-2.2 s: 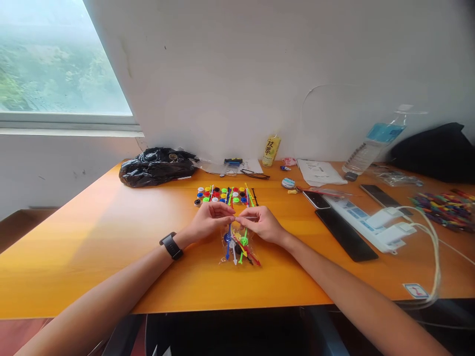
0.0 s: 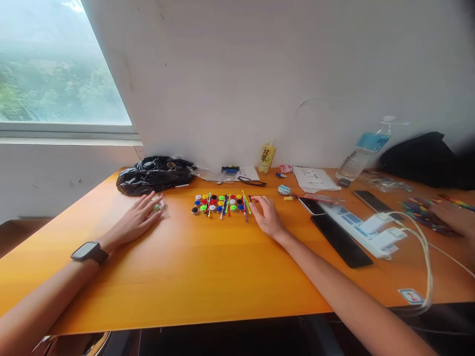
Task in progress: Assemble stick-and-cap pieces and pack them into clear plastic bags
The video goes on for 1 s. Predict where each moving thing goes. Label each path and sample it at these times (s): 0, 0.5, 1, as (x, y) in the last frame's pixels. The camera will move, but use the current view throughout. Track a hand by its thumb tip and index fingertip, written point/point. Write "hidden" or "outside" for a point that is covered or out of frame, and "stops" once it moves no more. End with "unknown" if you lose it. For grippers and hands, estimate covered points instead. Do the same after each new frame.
right hand: (252, 203)/(250, 201) (258, 194)/(256, 202) (252, 198)/(252, 201)

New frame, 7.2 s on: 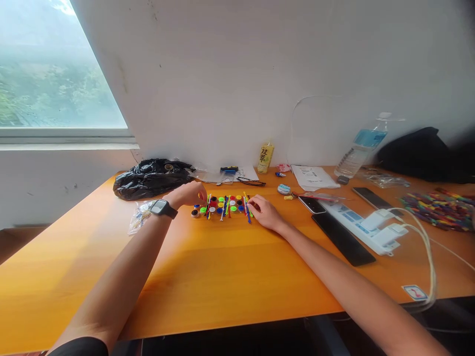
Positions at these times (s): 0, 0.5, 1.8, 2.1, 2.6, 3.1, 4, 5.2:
red plastic stick: hidden hidden hidden hidden hidden (208, 197) hidden (230, 215)
left hand: (203, 203)/(205, 205) (201, 203)/(202, 205) (207, 199)/(207, 200) (207, 204)/(206, 205) (208, 205)/(208, 206) (203, 200)/(203, 203) (230, 201)/(221, 207) (241, 211)/(225, 219)
right hand: (248, 204)/(248, 208) (248, 205)/(248, 208) (248, 205)/(247, 208) (248, 205)/(247, 206) (247, 205)/(247, 207) (247, 206)/(247, 207) (247, 205)/(244, 205) (242, 212)/(240, 213)

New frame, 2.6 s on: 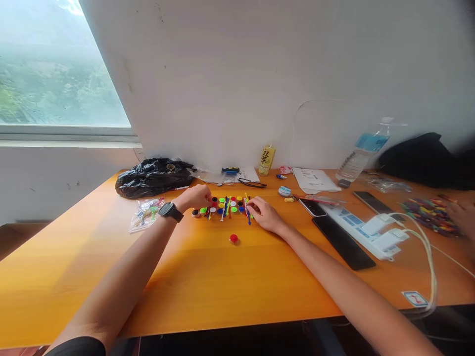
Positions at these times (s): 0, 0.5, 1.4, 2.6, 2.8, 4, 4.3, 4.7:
red plastic stick: hidden (209, 197) hidden (230, 215) (237, 212) (230, 236) (230, 236) (235, 237)
left hand: (209, 205)/(208, 206) (204, 200)/(204, 203) (231, 202)/(222, 207) (241, 212)/(226, 219) (239, 212)/(227, 220) (241, 222)/(246, 223) (241, 212)/(246, 214) (237, 239)/(237, 239)
right hand: (248, 206)/(247, 208) (248, 207)/(247, 208) (248, 206)/(244, 205) (243, 213)/(241, 214) (241, 214)/(243, 220) (238, 235)/(253, 242) stops

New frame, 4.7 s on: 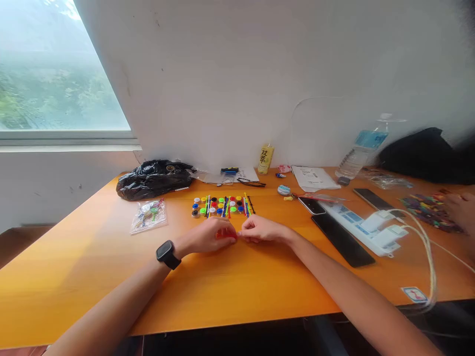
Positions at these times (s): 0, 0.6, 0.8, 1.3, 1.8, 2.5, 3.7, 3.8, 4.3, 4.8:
left hand: (236, 237)/(236, 237) (239, 236)/(235, 237) (240, 238)/(233, 239) (233, 223)/(231, 220) (217, 206)/(219, 209) (203, 210)/(209, 203) (205, 207)/(207, 207) (205, 207)/(207, 207) (205, 207)/(205, 211) (206, 204)/(207, 206)
right hand: (237, 235)/(249, 240) (238, 235)/(249, 241) (238, 235)/(249, 240) (238, 223)/(240, 229) (252, 202)/(269, 222) (252, 211)/(258, 219) stops

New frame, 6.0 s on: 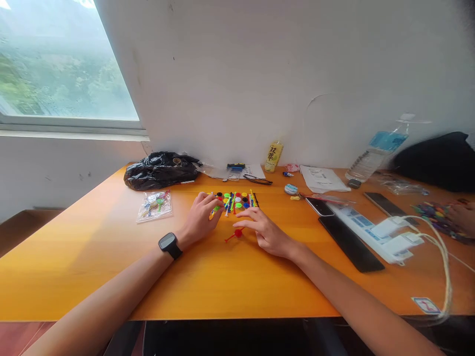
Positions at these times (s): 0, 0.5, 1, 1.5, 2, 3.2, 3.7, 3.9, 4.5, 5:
red round cap: (238, 232) (238, 232) (247, 225) (281, 201) (279, 205) stops
red plastic stick: (236, 233) (238, 232) (244, 224) (281, 200) stops
green round cap: (215, 209) (217, 210) (221, 211) (241, 240) hidden (241, 235) stops
green plastic stick: (213, 213) (214, 214) (217, 216) (251, 242) (253, 234) (246, 238) (241, 233) stops
left hand: (223, 207)/(225, 209) (223, 208)/(225, 210) (227, 211)/(229, 214) (247, 245)/(251, 247) (245, 237)/(250, 232) (240, 241)/(234, 242) (243, 237)/(234, 236) (241, 229)/(234, 232) (242, 235)/(242, 237) (242, 240)/(241, 229)
right hand: (256, 230)/(234, 229) (249, 232)/(248, 233) (249, 229)/(247, 231) (279, 207)/(279, 205) (258, 219)/(252, 222) (253, 233)/(254, 238) (247, 235)/(246, 236) (244, 232)/(245, 234) (247, 234)/(247, 236) (248, 222)/(249, 220)

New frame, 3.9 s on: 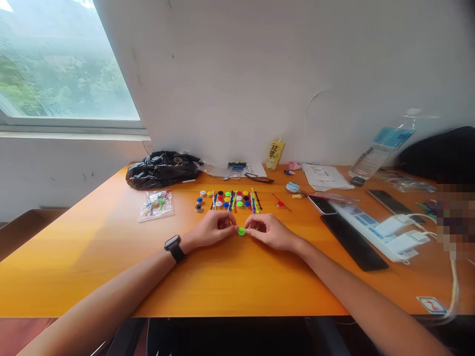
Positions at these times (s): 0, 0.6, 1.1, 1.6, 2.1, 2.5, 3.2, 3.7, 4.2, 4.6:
left hand: (242, 228)/(235, 230) (243, 234)/(243, 236) (243, 238)/(242, 227) (231, 213)/(233, 207) (211, 197)/(210, 193) (204, 202)/(205, 196) (203, 205)/(207, 197) (206, 194)/(204, 189) (207, 195)/(207, 190) (203, 190)/(198, 195)
right hand: (245, 231)/(246, 232) (248, 232)/(248, 235) (249, 221)/(250, 219) (265, 197)/(262, 209) (256, 209)/(261, 218) (257, 215)/(260, 221) (256, 219)/(259, 223) stops

